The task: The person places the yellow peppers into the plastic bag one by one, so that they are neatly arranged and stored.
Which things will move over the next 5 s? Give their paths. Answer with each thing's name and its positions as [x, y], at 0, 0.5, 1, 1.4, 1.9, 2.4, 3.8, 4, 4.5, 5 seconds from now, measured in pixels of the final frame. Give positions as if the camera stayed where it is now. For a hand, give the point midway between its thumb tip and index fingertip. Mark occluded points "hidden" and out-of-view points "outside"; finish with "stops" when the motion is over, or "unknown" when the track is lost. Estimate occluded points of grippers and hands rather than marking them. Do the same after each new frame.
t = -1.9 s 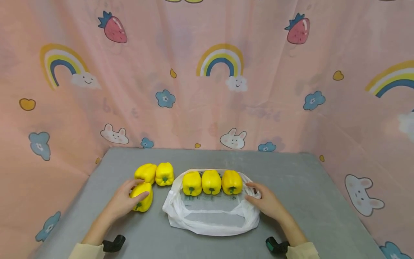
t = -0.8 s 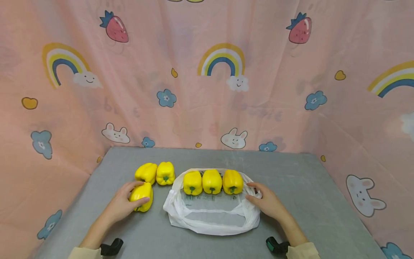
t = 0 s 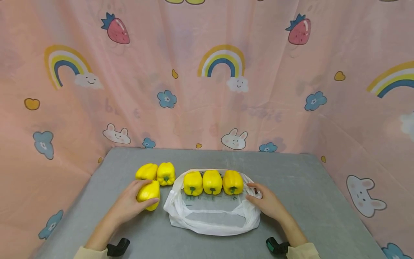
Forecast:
yellow bell pepper: [149, 195] [157, 191] [167, 190] [178, 189] [191, 188] [202, 193] [226, 205] [228, 207] [234, 209] [237, 209]
left hand: [163, 188] [171, 186] [181, 185] [191, 184] [204, 185] [215, 188] [238, 200] [240, 201] [244, 202] [245, 201]

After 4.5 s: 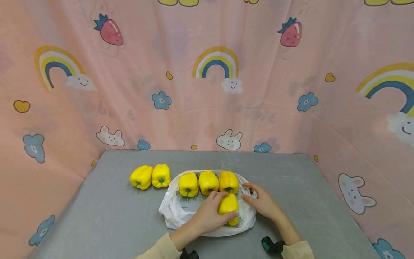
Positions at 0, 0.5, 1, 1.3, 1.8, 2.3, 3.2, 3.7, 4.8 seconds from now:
left hand: [239, 202] [240, 201] [235, 202] [227, 202] [214, 198] [200, 189] [171, 170] [157, 165] [150, 170]

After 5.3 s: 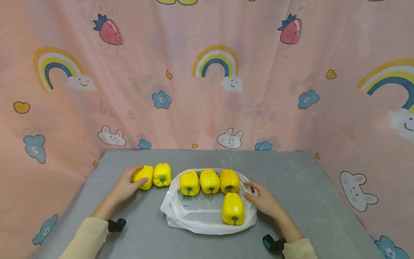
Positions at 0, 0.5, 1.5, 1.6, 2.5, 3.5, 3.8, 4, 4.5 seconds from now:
yellow bell pepper: [143, 177] [143, 178] [142, 175] [141, 174] [145, 170] [166, 173] [172, 175] [177, 177] [187, 182]
left hand: [153, 171] [154, 171] [152, 169] [151, 168] [156, 165] [178, 172] [184, 173] [189, 174] [199, 179]

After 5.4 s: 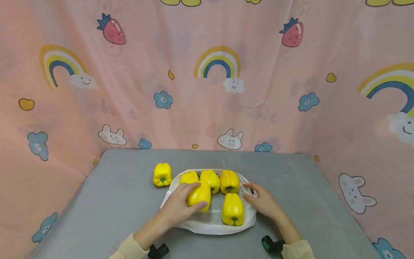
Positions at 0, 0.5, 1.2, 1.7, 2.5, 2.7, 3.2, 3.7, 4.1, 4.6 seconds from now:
yellow bell pepper: [199, 196] [203, 204] [208, 208] [211, 208] stops
left hand: [210, 192] [214, 199] [217, 200] [218, 200] [200, 189] [194, 185] [182, 177] [173, 169] [167, 167] [168, 167]

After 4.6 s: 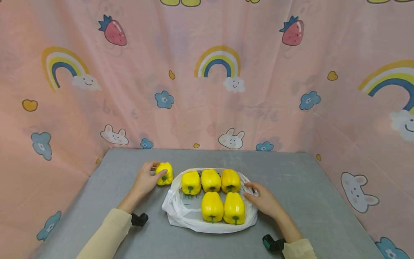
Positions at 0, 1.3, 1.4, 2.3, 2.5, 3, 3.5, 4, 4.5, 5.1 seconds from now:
yellow bell pepper: [164, 174] [164, 173] [164, 173] [166, 172] [167, 172] [170, 174] [176, 183] [183, 191] [187, 197] [189, 203]
left hand: [170, 166] [171, 166] [172, 166] [175, 167] [176, 167] [180, 169] [186, 177] [192, 184] [196, 189] [199, 195]

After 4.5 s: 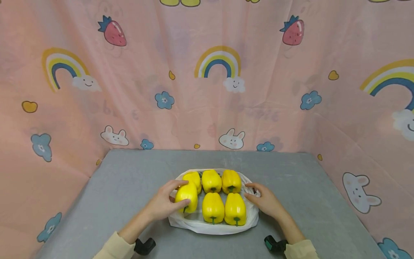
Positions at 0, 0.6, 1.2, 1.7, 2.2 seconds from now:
yellow bell pepper: [187, 198] [190, 204] stops

